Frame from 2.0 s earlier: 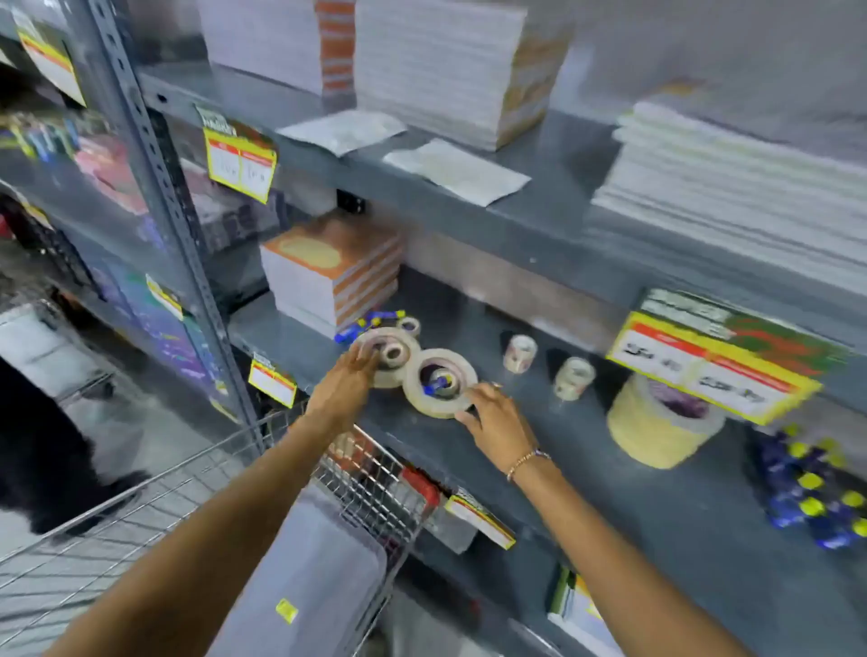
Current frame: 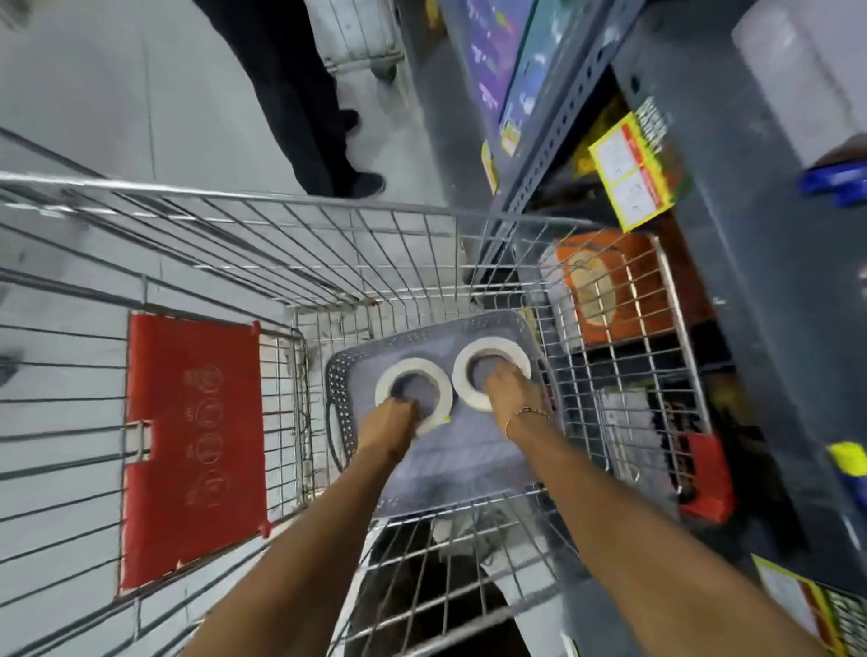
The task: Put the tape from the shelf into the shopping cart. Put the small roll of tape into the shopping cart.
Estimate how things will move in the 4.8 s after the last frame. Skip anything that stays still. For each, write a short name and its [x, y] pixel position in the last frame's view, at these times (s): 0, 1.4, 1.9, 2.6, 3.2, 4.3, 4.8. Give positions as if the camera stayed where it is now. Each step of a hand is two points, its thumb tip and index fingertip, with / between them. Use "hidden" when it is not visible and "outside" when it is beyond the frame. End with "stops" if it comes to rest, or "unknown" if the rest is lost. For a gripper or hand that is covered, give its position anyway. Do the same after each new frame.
small clear tape roll: outside outside [855, 272] [674, 249] hidden [481, 456] [481, 456]
small clear tape roll: hidden outside outside outside hidden [525, 451] [525, 451]
left hand: [416, 425]/[414, 424] [845, 327]/outside outside [706, 286]/[687, 199] [474, 482]/[466, 448] outside outside
right hand: [504, 390]/[500, 380] outside outside outside [516, 449]/[516, 430] outside outside

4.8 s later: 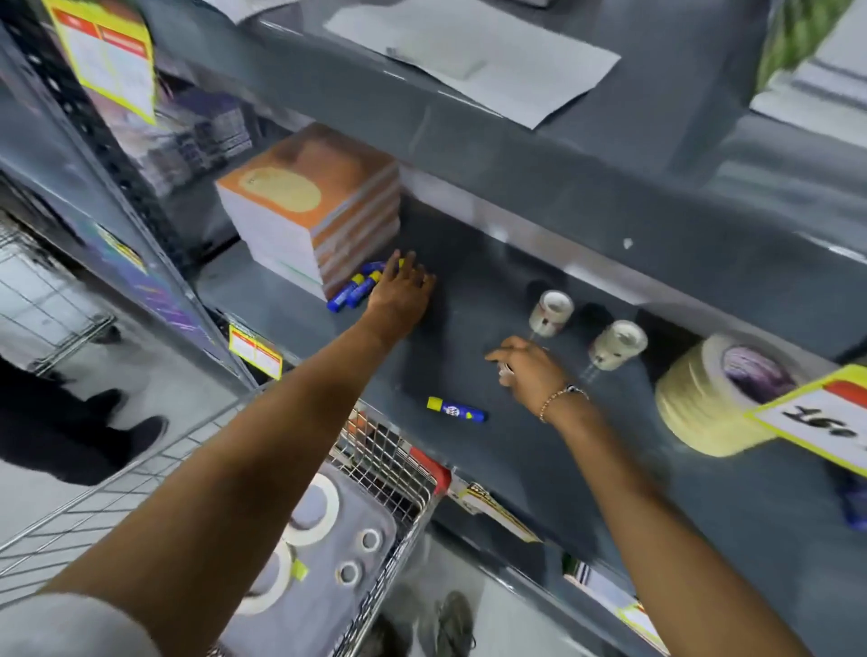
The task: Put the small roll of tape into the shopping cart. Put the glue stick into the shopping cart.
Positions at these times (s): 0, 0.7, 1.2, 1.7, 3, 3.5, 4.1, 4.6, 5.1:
small clear tape roll: [507, 370] hidden hidden hidden [368, 540] stops
blue glue stick with yellow cap: [457, 409] [457, 409] hidden hidden [454, 376] [365, 378] [308, 626] hidden hidden
blue glue stick with yellow cap: [344, 293] [344, 293] hidden hidden hidden [290, 383] [271, 654] outside hidden
left hand: [417, 285]/[426, 275] [239, 522]/[211, 515] [336, 590]/[322, 578] [341, 578]/[333, 567] [368, 285]/[358, 272] [296, 392]/[295, 395] outside [255, 624]/[247, 637] [307, 350]/[313, 353]
right hand: [510, 378]/[487, 359] [286, 514]/[279, 500] [358, 536]/[356, 516] [355, 526]/[354, 513] [458, 391]/[460, 384] [364, 398]/[365, 401] [284, 622]/[302, 602] [289, 598]/[293, 582] [380, 354]/[366, 349]

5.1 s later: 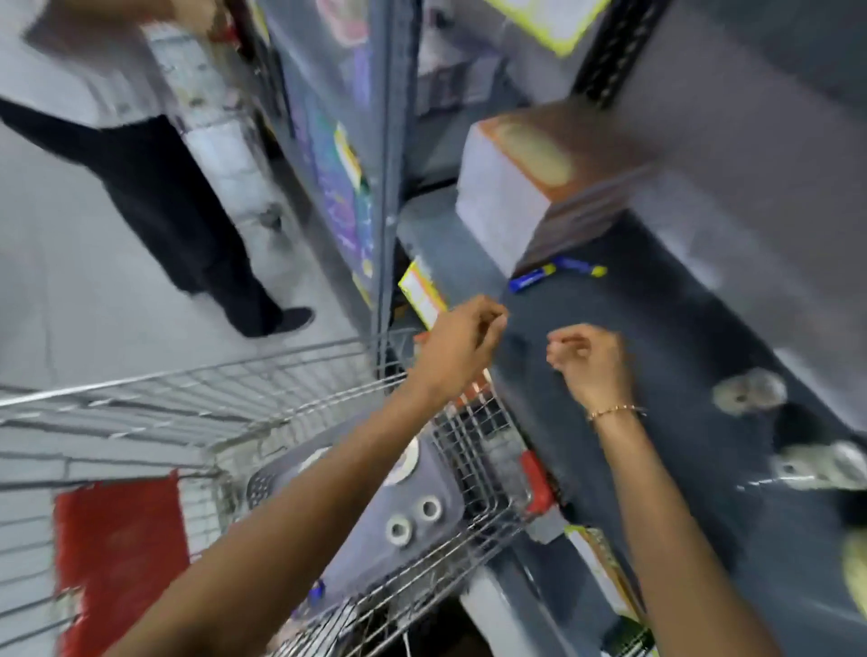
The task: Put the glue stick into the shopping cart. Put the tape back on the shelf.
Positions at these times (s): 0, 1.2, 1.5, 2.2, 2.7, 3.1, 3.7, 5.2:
large masking tape roll: [332, 480] [332, 480] [332, 480] [333, 476] [319, 461] [459, 409] [705, 540] outside
large masking tape roll: [401, 461] [401, 461] [401, 461] [390, 445] [387, 433] [613, 484] outside outside
blue glue stick with yellow cap: [532, 276] [308, 519] [316, 564] hidden hidden hidden hidden hidden
blue glue stick with yellow cap: [581, 267] [321, 502] [347, 551] hidden hidden hidden hidden hidden
left hand: [496, 320]/[497, 325] [311, 523]/[304, 524] [316, 562]/[310, 569] [337, 516]/[334, 494] [322, 502]/[326, 483] [457, 492]/[478, 449] [697, 615]/[741, 587] [729, 505]/[712, 441]
right hand: [555, 354]/[542, 343] [319, 510]/[328, 518] [336, 569]/[353, 545] [392, 475]/[389, 456] [379, 471]/[376, 455] [566, 553]/[570, 510] outside outside

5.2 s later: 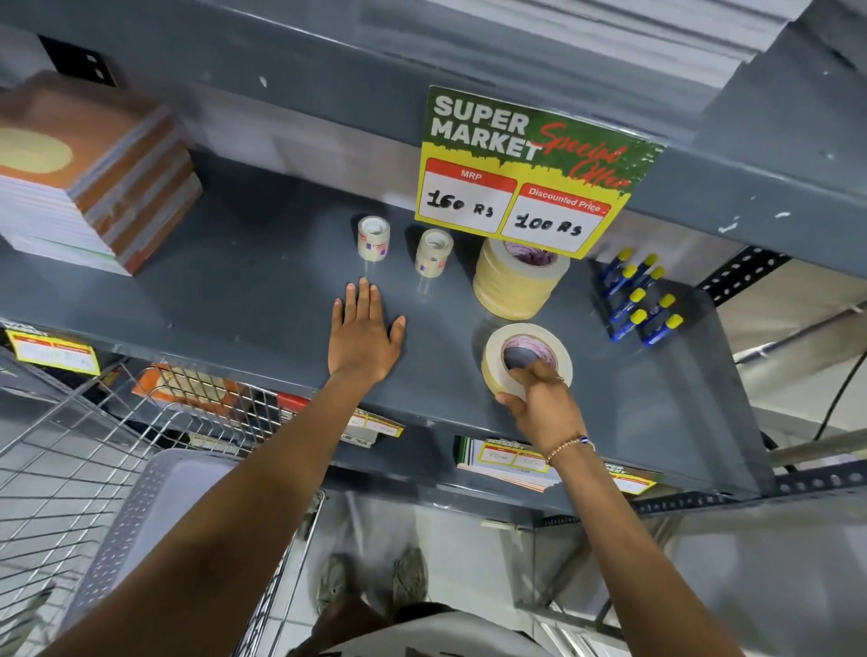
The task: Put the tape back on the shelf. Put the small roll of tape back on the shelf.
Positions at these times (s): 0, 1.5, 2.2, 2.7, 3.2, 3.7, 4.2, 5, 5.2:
large masking tape roll: [522, 371] hidden hidden hidden hidden hidden hidden [522, 240] [522, 240]
large masking tape roll: [528, 358] hidden hidden hidden hidden hidden hidden [523, 227] [523, 227]
small clear tape roll: hidden hidden hidden hidden hidden [297, 338] [400, 336] [426, 243] [427, 242]
small clear tape roll: [255, 547] [255, 547] [255, 547] [259, 540] [242, 457] [216, 326] [338, 328] stops
small clear tape roll: [269, 506] [269, 506] [269, 506] [241, 507] [208, 507] [302, 328] [404, 331] [431, 236] [432, 235]
left hand: [398, 317]/[370, 286] [402, 314]/[371, 283] [119, 542]/[94, 525] [257, 544]/[233, 542] [189, 554]/[149, 545] [220, 342]/[193, 306] [345, 313]/[325, 280] [293, 284]/[257, 258] [293, 284]/[258, 258]
right hand: [502, 392]/[511, 368] [524, 275]/[521, 235] [212, 458]/[209, 462] [248, 519]/[241, 505] [207, 508]/[198, 490] [298, 346]/[288, 323] [393, 348]/[387, 311] [435, 247]/[428, 227] [429, 253]/[422, 230]

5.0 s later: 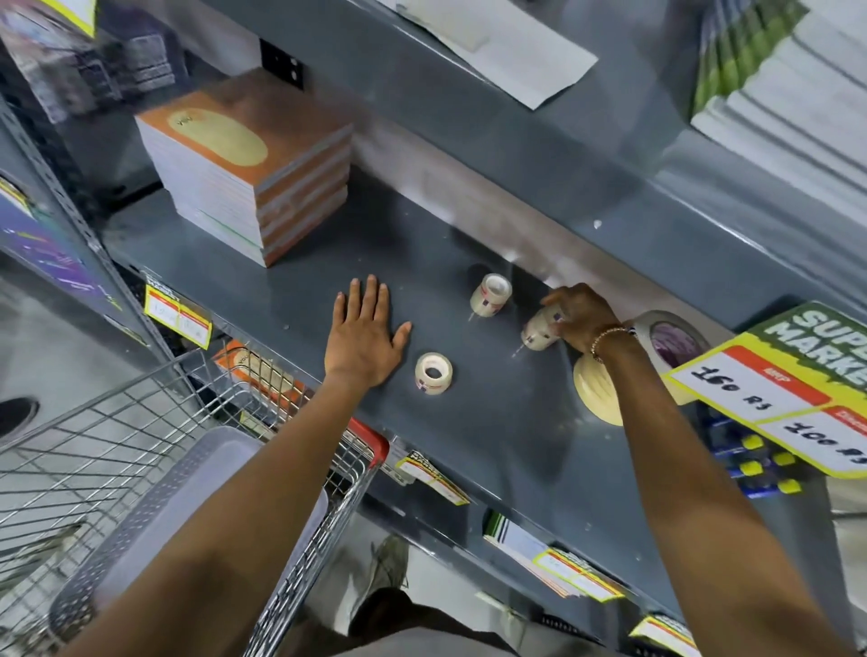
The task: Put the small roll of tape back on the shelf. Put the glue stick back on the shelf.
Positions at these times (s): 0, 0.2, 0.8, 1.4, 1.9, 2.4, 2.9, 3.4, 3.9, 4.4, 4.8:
small clear tape roll: [431, 382] [431, 382] [431, 382] [465, 329] [494, 284] [489, 286] hidden hidden hidden hidden [517, 297]
small clear tape roll: [433, 370] [433, 370] [433, 370] [427, 375] [502, 277] [494, 279] hidden hidden hidden hidden [523, 290]
blue glue stick with yellow cap: [191, 642] [191, 642] [191, 642] [191, 642] [191, 642] [191, 642] [191, 642] [183, 627] [173, 611] [249, 455] [677, 554]
blue glue stick with yellow cap: [199, 628] [199, 628] [199, 628] [199, 628] [199, 628] [199, 628] [199, 628] [201, 630] [187, 595] [290, 460] [710, 566]
left hand: [408, 321]/[380, 283] [408, 321]/[381, 284] [408, 320]/[381, 283] [409, 320]/[382, 283] [407, 319]/[380, 282] [408, 320]/[380, 282] [59, 566]/[35, 557] [176, 651]/[177, 654] [178, 620]/[179, 623] [266, 448]/[263, 442] [656, 551]/[666, 536]
right hand: [558, 329]/[553, 305] [548, 332]/[545, 305] [541, 331]/[541, 306] [422, 380]/[419, 361] [494, 279]/[492, 268] [488, 296]/[481, 271] [168, 531]/[161, 542] [191, 634]/[206, 608] [168, 613]/[198, 590] [291, 461]/[284, 450] [671, 579]/[696, 571]

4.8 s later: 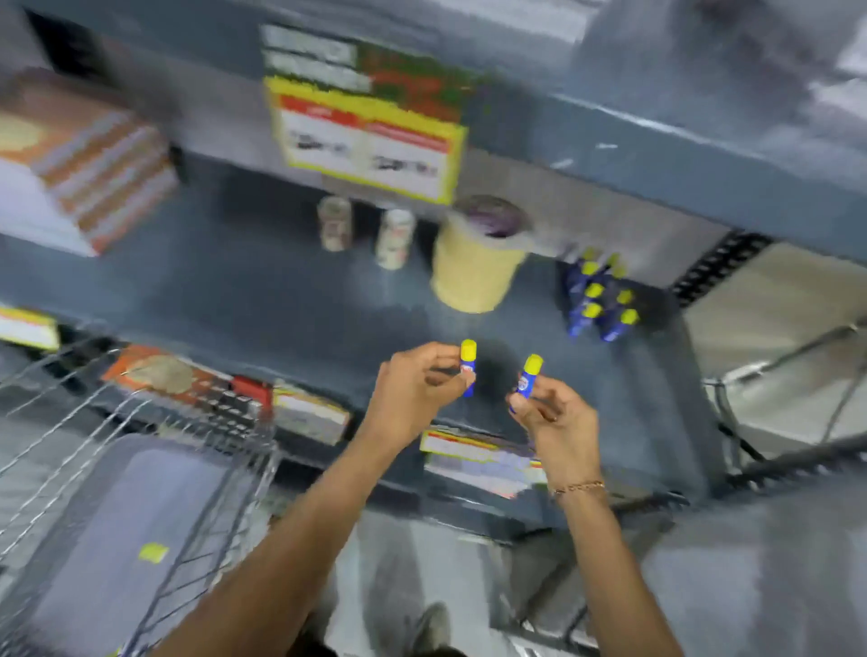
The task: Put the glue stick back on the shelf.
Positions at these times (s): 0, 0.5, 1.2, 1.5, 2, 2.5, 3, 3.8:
blue glue stick with yellow cap: outside outside outside outside outside [116, 613] [130, 570] [518, 402]
blue glue stick with yellow cap: outside outside outside outside outside [108, 637] [120, 600] [469, 364]
blue glue stick with yellow cap: [467, 367] [605, 346] [593, 341] stops
blue glue stick with yellow cap: [526, 381] [629, 349] stops
left hand: [470, 379]/[473, 363] [593, 356]/[586, 350] [522, 358]/[515, 349] [245, 389]/[252, 395] outside [81, 652]/[91, 654] [120, 606]/[120, 607] [474, 374]/[465, 351]
right hand: [513, 410]/[518, 390] [612, 355]/[616, 349] [577, 381]/[588, 384] [299, 430]/[296, 426] [110, 594]/[124, 570] [108, 634]/[128, 618] [110, 571]/[135, 562] [507, 414]/[512, 396]

